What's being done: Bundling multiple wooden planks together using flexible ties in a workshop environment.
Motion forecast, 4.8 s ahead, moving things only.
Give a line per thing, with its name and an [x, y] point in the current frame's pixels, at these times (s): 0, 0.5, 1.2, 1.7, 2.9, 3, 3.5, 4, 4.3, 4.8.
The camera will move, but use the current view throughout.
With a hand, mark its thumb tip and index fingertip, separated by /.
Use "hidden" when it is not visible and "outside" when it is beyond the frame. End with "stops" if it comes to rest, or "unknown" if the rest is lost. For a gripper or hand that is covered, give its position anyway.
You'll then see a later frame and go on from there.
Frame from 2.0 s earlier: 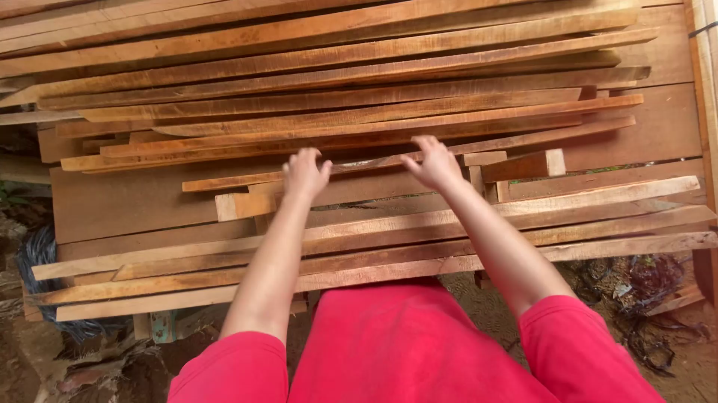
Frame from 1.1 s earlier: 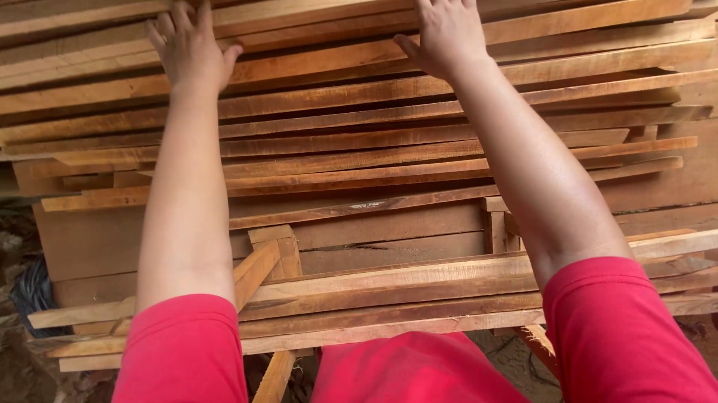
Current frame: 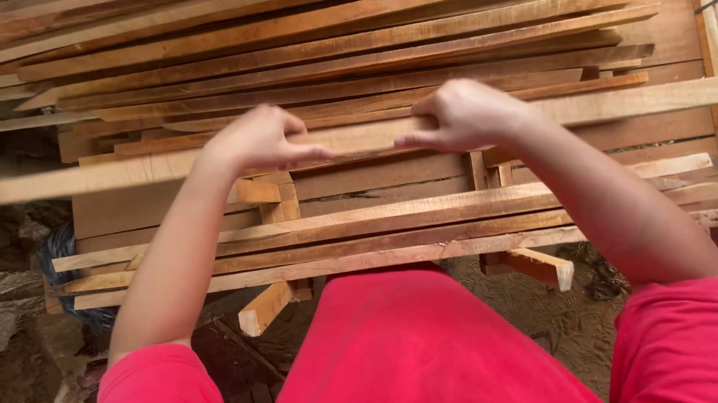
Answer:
long pale wooden plank: [359, 139] [377, 186] [381, 190] [378, 202] [377, 206] stops
left hand: [332, 156]/[297, 160] [352, 209]/[342, 198] [360, 205]/[355, 197] [347, 198]/[336, 211] [352, 211]/[338, 203] [352, 212]/[339, 204] [353, 217]/[339, 205] [355, 220]/[340, 208] [357, 222]/[341, 209] [359, 225]/[341, 209]
right hand: [400, 143]/[438, 140] [411, 195]/[423, 176] [405, 197]/[410, 188] [401, 193]/[413, 197] [401, 210]/[414, 195] [403, 210]/[411, 192] [403, 210]/[414, 193] [397, 214]/[410, 195] stops

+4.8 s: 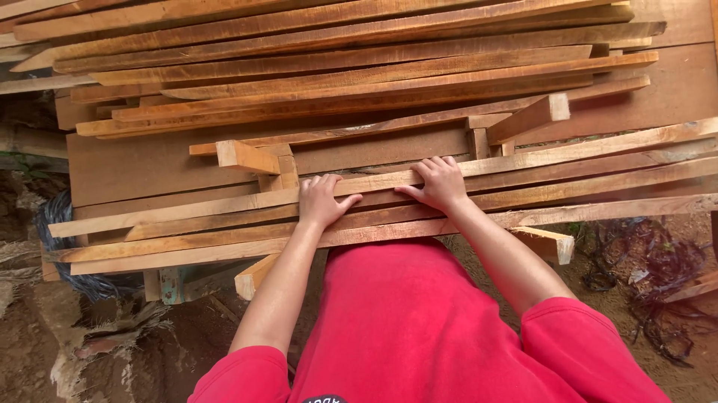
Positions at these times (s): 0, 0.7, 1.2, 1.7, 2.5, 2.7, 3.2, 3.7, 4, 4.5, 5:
left hand: [359, 198]/[341, 181] [357, 204]/[354, 191] [360, 209]/[357, 196] [371, 203]/[354, 194] [377, 210]/[361, 192] [375, 204]/[362, 192] [359, 185]/[344, 173] [364, 194]/[342, 185] [362, 196]/[344, 187] [362, 201]/[342, 186] [364, 194]/[344, 185]

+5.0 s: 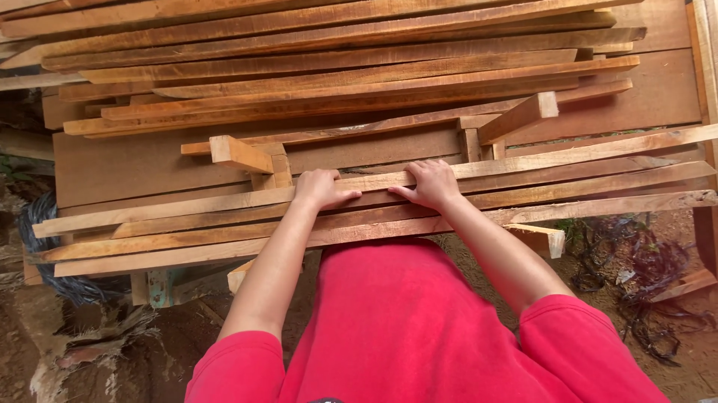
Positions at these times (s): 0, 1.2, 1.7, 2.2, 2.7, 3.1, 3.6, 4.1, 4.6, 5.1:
right hand: [394, 189]/[407, 172] [373, 196]/[398, 185] [374, 195]/[396, 183] [381, 197]/[395, 178] [382, 194]/[397, 178] [381, 194]/[396, 178] [382, 192]/[398, 177] [380, 192]/[391, 175] [386, 192]/[396, 177] [387, 193]/[396, 178]

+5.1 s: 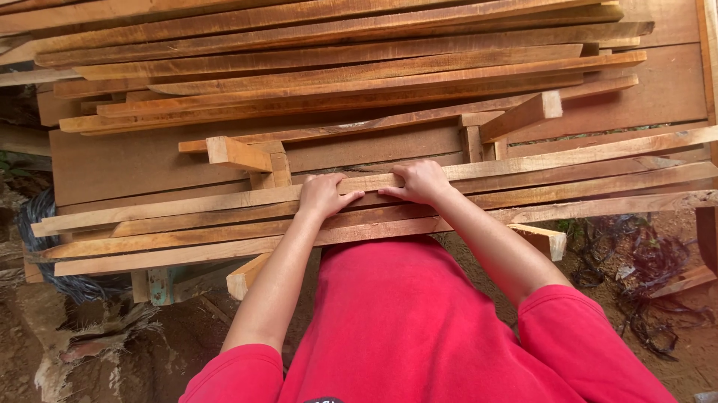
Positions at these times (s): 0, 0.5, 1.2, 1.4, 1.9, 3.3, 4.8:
right hand: [387, 191]/[397, 176] [385, 190]/[394, 173] [386, 190]/[393, 175] [386, 190]/[395, 175] [385, 191]/[394, 175] [384, 191]/[392, 173] [390, 206]/[390, 186]

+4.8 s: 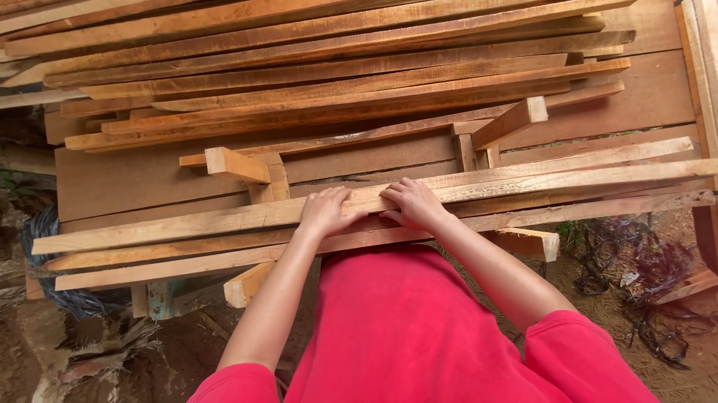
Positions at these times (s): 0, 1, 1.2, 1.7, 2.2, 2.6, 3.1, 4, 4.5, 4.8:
left hand: [362, 211]/[351, 192] [351, 197]/[343, 190] [353, 199]/[343, 191] [352, 195]/[343, 189] [352, 196]/[343, 190] [354, 195]/[345, 194] [356, 221]/[343, 192] [359, 216]/[345, 185] [354, 202]/[344, 188] [352, 199]/[343, 191]
right hand: [385, 215]/[384, 196] [376, 196]/[380, 178] [376, 197]/[380, 179] [375, 194]/[379, 180] [383, 189]/[394, 178] [382, 188]/[398, 186] [381, 205]/[388, 179] [380, 210]/[384, 177] [378, 194]/[384, 181] [376, 197]/[382, 179]

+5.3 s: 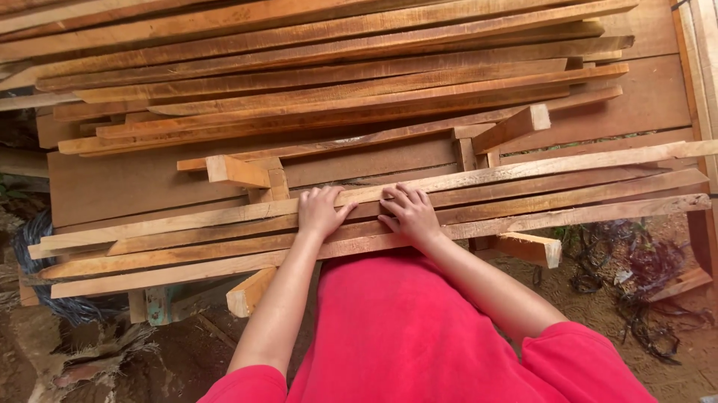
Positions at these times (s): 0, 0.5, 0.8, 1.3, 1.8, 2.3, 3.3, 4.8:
left hand: [354, 204]/[343, 191] [357, 203]/[345, 196] [356, 202]/[344, 196] [356, 202]/[343, 196] [356, 201]/[344, 196] [355, 202]/[344, 197] [349, 201]/[342, 195] [369, 257]/[350, 208]
right hand: [380, 215]/[381, 201] [378, 218]/[387, 201] [380, 217]/[384, 202] [376, 217]/[384, 200] [378, 217]/[380, 200] [379, 217]/[380, 200] [375, 187]/[385, 171] [372, 206]/[379, 176]

